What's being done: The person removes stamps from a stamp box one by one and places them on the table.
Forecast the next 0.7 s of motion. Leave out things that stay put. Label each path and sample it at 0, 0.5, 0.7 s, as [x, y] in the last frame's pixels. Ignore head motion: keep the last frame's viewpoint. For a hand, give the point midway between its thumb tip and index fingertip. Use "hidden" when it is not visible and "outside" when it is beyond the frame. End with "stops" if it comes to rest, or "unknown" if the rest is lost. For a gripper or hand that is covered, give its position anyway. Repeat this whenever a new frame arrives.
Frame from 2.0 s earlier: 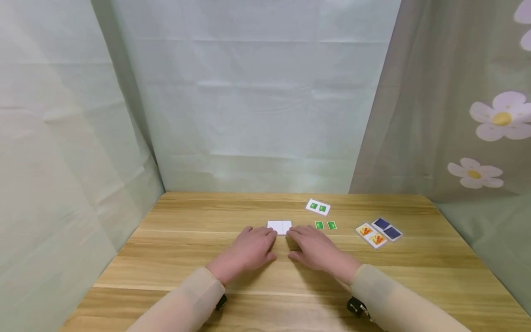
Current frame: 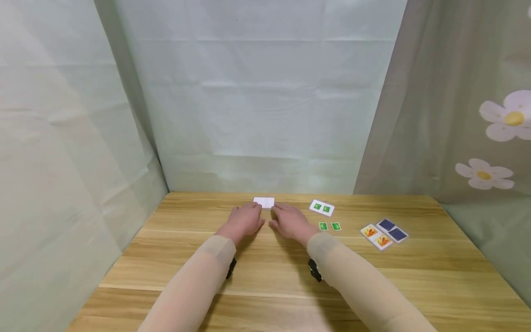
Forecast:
left hand: [253, 214] [265, 211] unknown
right hand: [262, 215] [275, 215] unknown

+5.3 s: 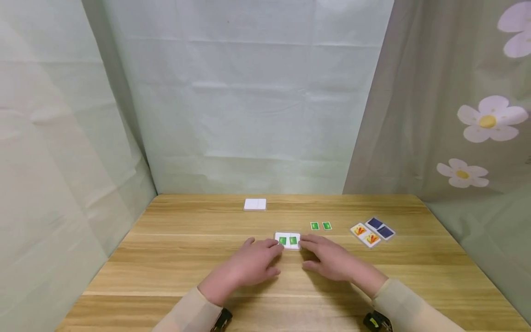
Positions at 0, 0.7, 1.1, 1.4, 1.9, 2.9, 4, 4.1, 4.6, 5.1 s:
clear plastic lid: [287, 240] [288, 240] [288, 241] [287, 242] [288, 242] [288, 241] [278, 238] [274, 236] [261, 229] [260, 227]
left hand: [272, 260] [275, 244] [275, 244] [276, 244] [277, 243] [278, 244] [264, 237] [261, 235] [248, 227] [247, 228]
right hand: [293, 253] [289, 246] stops

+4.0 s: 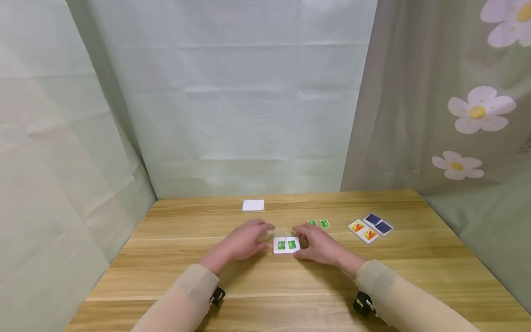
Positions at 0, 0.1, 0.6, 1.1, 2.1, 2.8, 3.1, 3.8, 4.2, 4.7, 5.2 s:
clear plastic lid: [276, 237] [272, 236] [259, 230] [258, 228] hidden [256, 226] stops
left hand: [263, 237] [259, 235] [247, 228] [245, 228] [268, 239] [272, 248] stops

